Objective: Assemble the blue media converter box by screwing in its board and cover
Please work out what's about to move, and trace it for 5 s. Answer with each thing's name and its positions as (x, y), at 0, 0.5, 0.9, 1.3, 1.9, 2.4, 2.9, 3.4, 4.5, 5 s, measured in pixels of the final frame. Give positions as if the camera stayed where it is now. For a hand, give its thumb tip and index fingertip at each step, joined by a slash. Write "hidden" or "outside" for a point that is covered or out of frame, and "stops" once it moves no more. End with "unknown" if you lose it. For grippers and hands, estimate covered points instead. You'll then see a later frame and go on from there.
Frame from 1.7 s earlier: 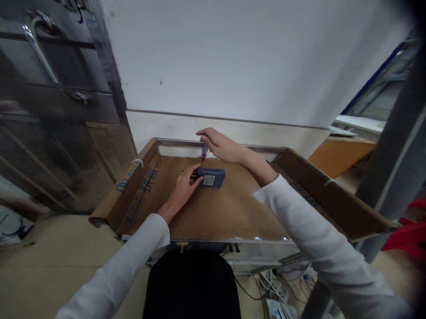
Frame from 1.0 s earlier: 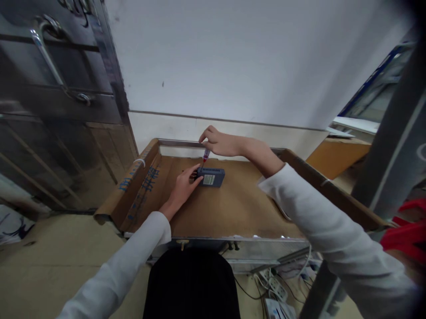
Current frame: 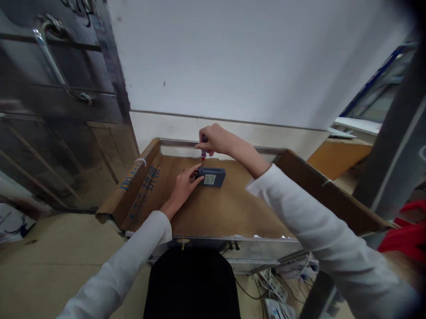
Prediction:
purple and red screwdriver: (204, 155) (205, 155) (206, 156) (206, 153) (207, 157) (205, 156) (258, 168) (257, 181) (238, 171) (223, 168)
left hand: (201, 177)/(202, 165) (201, 177)/(201, 165) (202, 177)/(202, 165) (202, 178)/(202, 165) (202, 178)/(202, 165) (202, 178)/(201, 166) (181, 173)/(184, 169) (186, 172)/(187, 172) (192, 166)/(189, 162) (197, 171)/(193, 164)
right hand: (197, 148)/(202, 149) (205, 150)/(202, 147) (198, 143)/(209, 145) (205, 150)/(205, 145) (202, 141)/(208, 148) (204, 150)/(207, 155) (268, 168)/(264, 168) (267, 181)/(263, 181) (250, 171)/(244, 170) (234, 165)/(230, 166)

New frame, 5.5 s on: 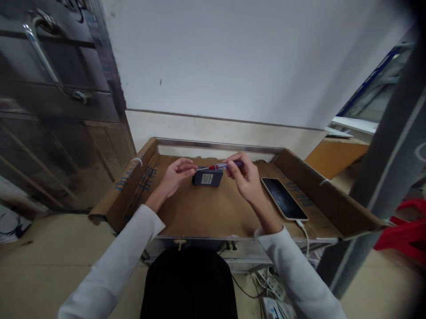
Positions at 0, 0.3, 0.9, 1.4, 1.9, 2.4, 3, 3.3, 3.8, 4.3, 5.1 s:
purple and red screwdriver: (218, 167) (218, 164) (218, 165) (236, 154) (233, 156) (229, 156) (226, 155) (227, 154) stops
left hand: (195, 171)/(192, 163) (195, 170)/(192, 162) (198, 173)/(194, 167) (197, 174)/(198, 166) (196, 176)/(201, 169) stops
right hand: (229, 162)/(226, 164) (227, 158)/(224, 161) (225, 156)/(223, 161) (239, 146)/(241, 150) (233, 150)/(235, 153) (219, 137)/(234, 147) (214, 142)/(227, 148) (225, 144)/(226, 145) (214, 139)/(231, 149) (219, 146)/(225, 151) (230, 151)/(231, 154)

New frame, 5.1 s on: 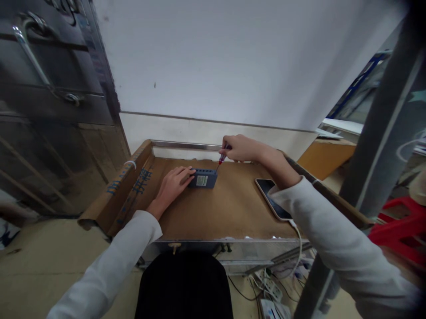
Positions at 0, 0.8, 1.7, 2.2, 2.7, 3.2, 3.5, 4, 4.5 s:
purple and red screwdriver: (223, 156) (229, 159) (226, 177) (231, 183) stops
left hand: (193, 177)/(195, 173) (193, 177)/(195, 173) (198, 193)/(200, 183) (198, 189)/(196, 177) (197, 194)/(193, 177) (198, 187)/(197, 174) (196, 181)/(196, 171) (189, 176)/(191, 177) (180, 178)/(186, 174)
right hand: (224, 153)/(225, 156) (226, 160)/(231, 162) (228, 179)/(232, 179) (212, 185)/(218, 182) (209, 192)/(215, 179) (215, 184)/(216, 175) (208, 192)/(215, 169) (209, 187)/(210, 172) (218, 178)/(211, 177)

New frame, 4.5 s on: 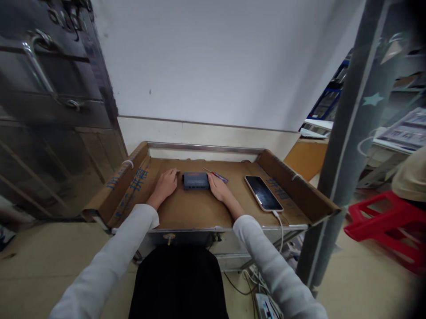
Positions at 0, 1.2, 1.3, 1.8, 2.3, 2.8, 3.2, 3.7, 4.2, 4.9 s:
purple and red screwdriver: (218, 175) (223, 172) (226, 169) (199, 144) (188, 148) (186, 149) (181, 148) (186, 151) stops
right hand: (209, 175)/(204, 175) (223, 174)/(224, 172) (225, 169)/(227, 168) (208, 134)/(206, 129) (196, 141)/(193, 137) (193, 142)/(191, 136) (183, 145)/(186, 141) (195, 137)/(194, 138) stops

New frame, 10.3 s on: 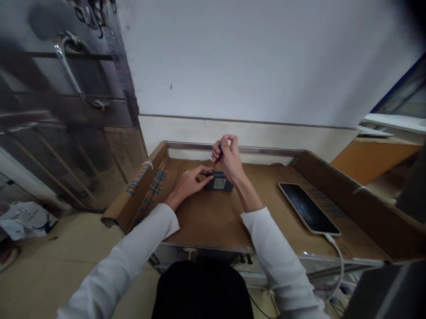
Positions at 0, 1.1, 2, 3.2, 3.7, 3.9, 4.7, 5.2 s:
purple and red screwdriver: (218, 157) (219, 155) (220, 155) (222, 153) (223, 154) (223, 154) (223, 153) (249, 152)
left hand: (212, 177)/(211, 171) (211, 178)/(212, 171) (212, 178)/(211, 171) (212, 178)/(212, 173) (212, 179)/(212, 174) (211, 179)/(212, 173) (211, 178)/(212, 174) (195, 171)/(193, 173)
right hand: (229, 134)/(223, 140) (228, 135)/(219, 142) (231, 133)/(221, 143) (235, 131)/(224, 142) (241, 129)/(226, 142) (232, 132)/(228, 141) (233, 131)/(225, 139) (270, 128)/(252, 140)

